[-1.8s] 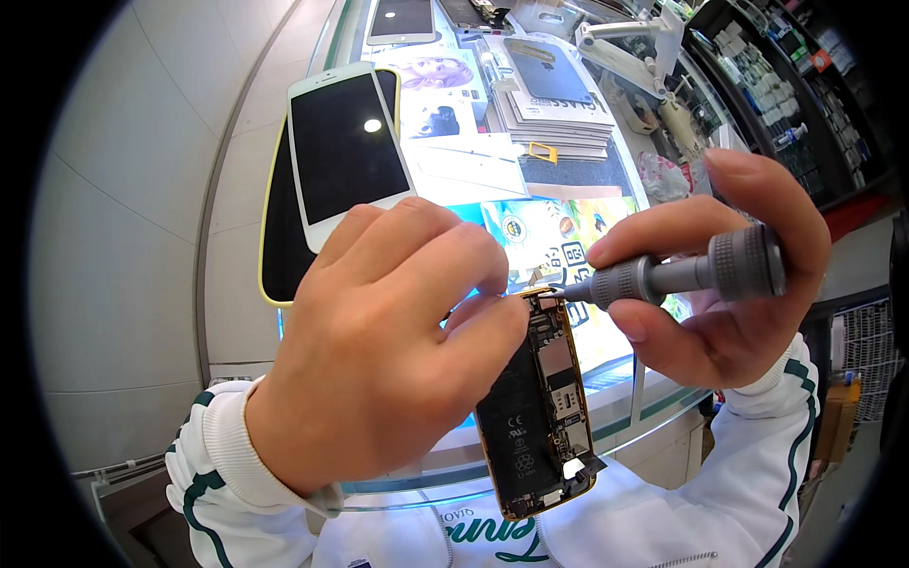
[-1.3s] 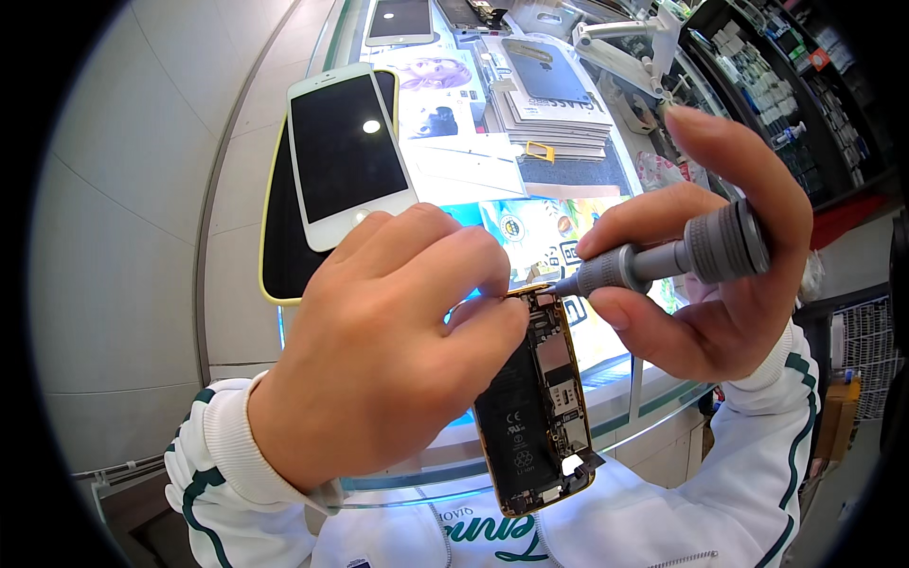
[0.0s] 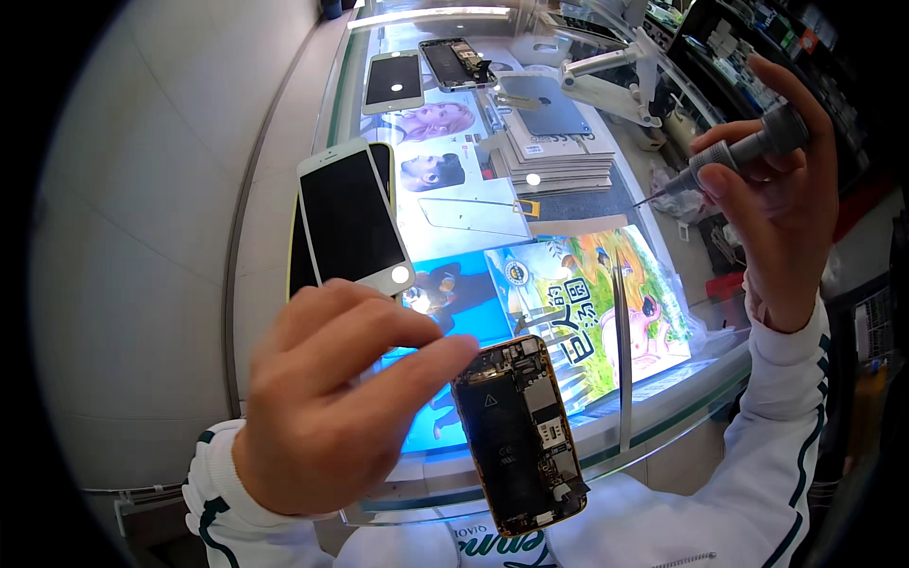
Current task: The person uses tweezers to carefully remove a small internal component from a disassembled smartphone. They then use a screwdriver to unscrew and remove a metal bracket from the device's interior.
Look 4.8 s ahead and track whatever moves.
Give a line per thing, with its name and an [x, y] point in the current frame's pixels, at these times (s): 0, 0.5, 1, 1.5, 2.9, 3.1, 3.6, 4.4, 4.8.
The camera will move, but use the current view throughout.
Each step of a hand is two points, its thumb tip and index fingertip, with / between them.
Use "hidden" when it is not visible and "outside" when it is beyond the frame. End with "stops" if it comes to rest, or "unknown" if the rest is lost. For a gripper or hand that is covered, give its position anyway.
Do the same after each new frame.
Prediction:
gray precision screwdriver: [736, 155] [793, 134] [784, 111] [791, 134] [707, 93] [695, 94] [664, 99] [651, 91] [627, 112]
left hand: [422, 360]/[459, 349] [531, 86]/[560, 79] [623, 144]/[630, 136] [621, 154]/[635, 139] [431, 466]/[444, 447] [438, 474]/[445, 449] [438, 472]/[445, 454] [443, 461]/[450, 450] [455, 470]/[452, 454]
right hand: [705, 172]/[751, 62] [760, 131]/[805, 66] [766, 111]/[800, 65] [785, 130]/[816, 92] [688, 111]/[723, 57] [675, 104]/[713, 57] [645, 114]/[680, 54] [630, 103]/[663, 48] [610, 124]/[634, 95]

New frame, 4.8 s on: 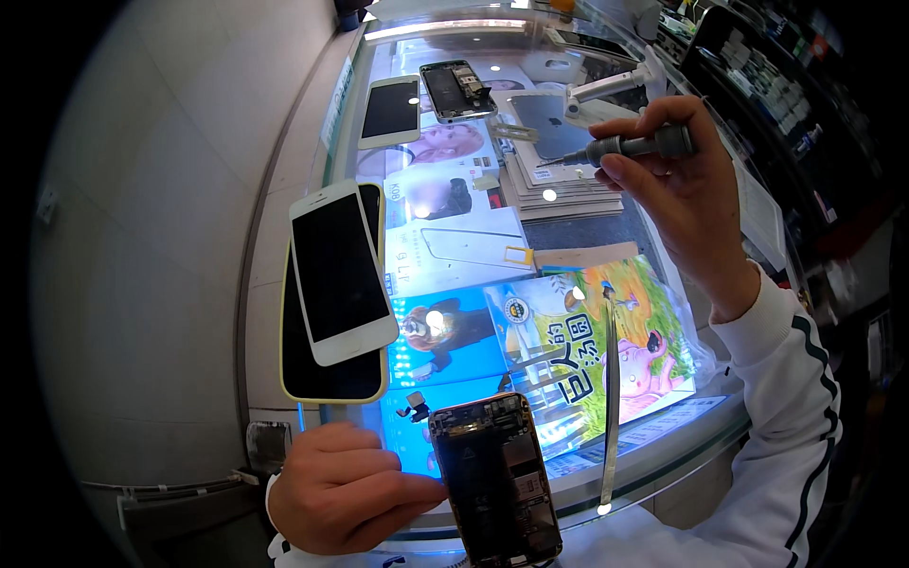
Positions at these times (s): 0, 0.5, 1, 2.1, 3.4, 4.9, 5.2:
gray precision screwdriver: [629, 148] [618, 160] [627, 168] [693, 218] [571, 238] [673, 296] [682, 320]
left hand: [438, 506]/[436, 491] [435, 503]/[439, 493] [435, 505]/[435, 494] [403, 213]/[440, 207] [349, 271]/[348, 268] [488, 387]/[480, 371] [497, 378]/[484, 372]
right hand: [610, 162]/[637, 129] [605, 173]/[627, 142] [610, 182]/[630, 142] [677, 236]/[722, 153] [572, 257]/[589, 224] [701, 307]/[714, 219] [716, 346]/[742, 192]

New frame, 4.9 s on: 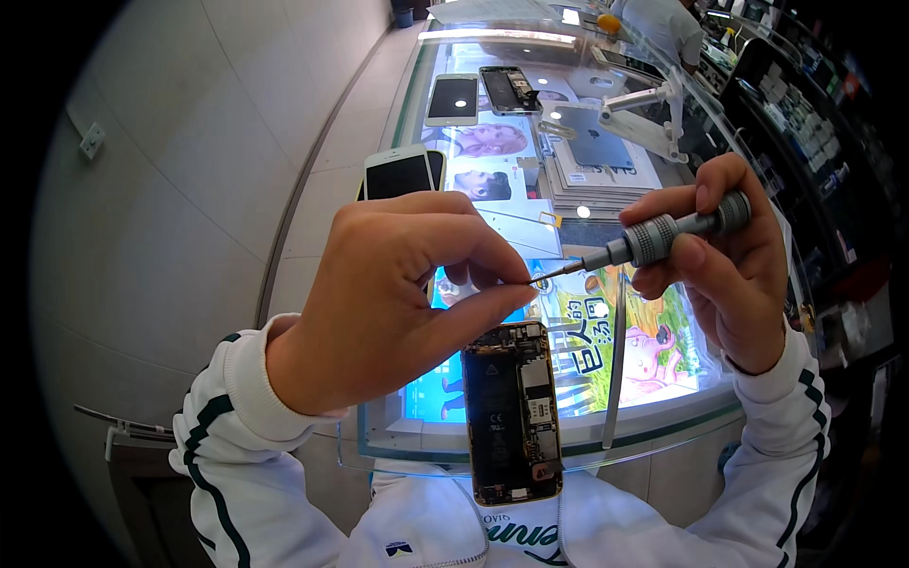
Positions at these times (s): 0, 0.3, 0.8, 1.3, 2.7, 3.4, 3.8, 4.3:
gray precision screwdriver: [665, 234] [670, 243] [677, 239] [617, 336] [592, 350] [589, 287] [578, 279] [580, 271]
left hand: [517, 301]/[514, 282] [525, 298]/[516, 286] [552, 315]/[543, 297] [475, 336]/[506, 319] [484, 349]/[501, 332] [480, 346]/[502, 334] stops
right hand: [684, 235]/[698, 184] [694, 257]/[712, 155] [653, 282]/[726, 115] [596, 366]/[626, 262] [576, 372]/[545, 304] [578, 320]/[566, 171] [560, 319]/[547, 181] [578, 294]/[543, 175]

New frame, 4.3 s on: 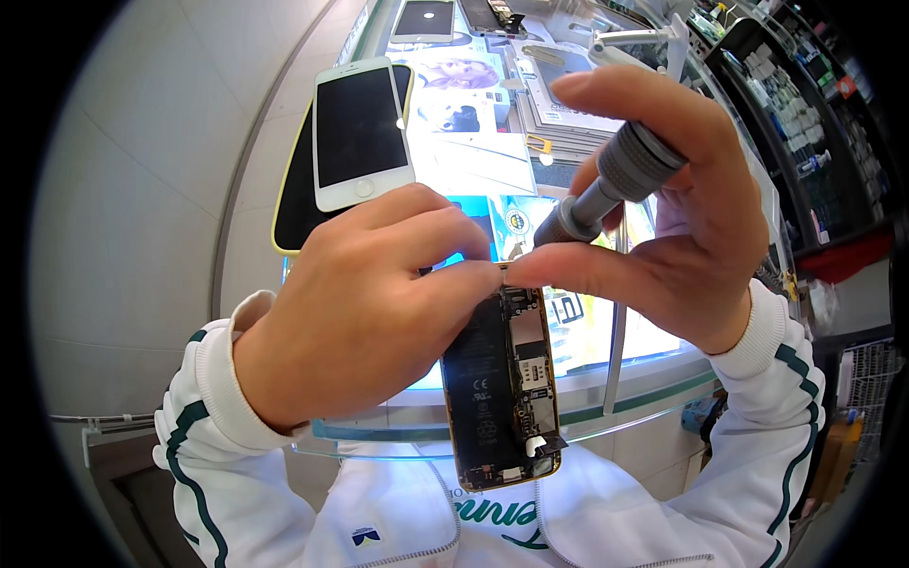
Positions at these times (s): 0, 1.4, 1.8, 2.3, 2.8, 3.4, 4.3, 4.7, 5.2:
gray precision screwdriver: [596, 202] [607, 205] [634, 245] [628, 206] [696, 182] [617, 402] [588, 423] [576, 427] [576, 430]
left hand: [451, 292]/[488, 273] [457, 298]/[496, 276] [455, 298]/[490, 278] [436, 294]/[503, 278] [409, 311]/[484, 283] [494, 473]/[508, 338] [482, 462]/[473, 319] [481, 451]/[467, 316] [469, 423]/[467, 318]
right hand: [582, 233]/[565, 71] [578, 272]/[598, 81] [594, 302]/[673, 82] [566, 269]/[613, 104] [636, 229]/[710, 65] [577, 376]/[550, 338] [545, 388]/[543, 336] [544, 383]/[544, 334] [546, 378]/[542, 332]

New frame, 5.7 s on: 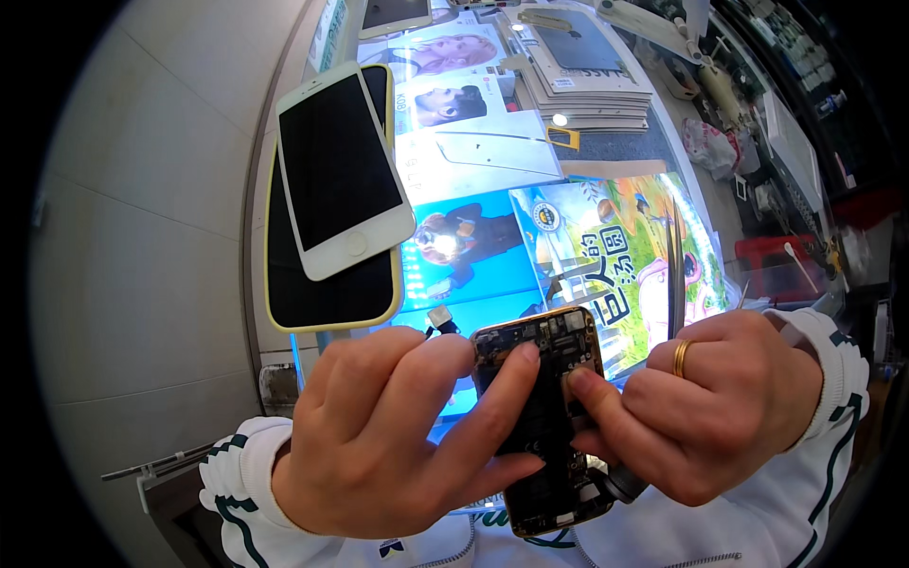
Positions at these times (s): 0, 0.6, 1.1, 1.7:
gray precision screwdriver: [625, 480] [676, 428] [658, 429] [658, 441]
left hand: [524, 462]/[508, 365] [530, 494]/[562, 423] [527, 474]/[557, 413] [550, 550]/[557, 426]
right hand: [597, 425]/[596, 374] [642, 405]/[602, 384] [658, 393]/[599, 404] [672, 399]/[604, 405]

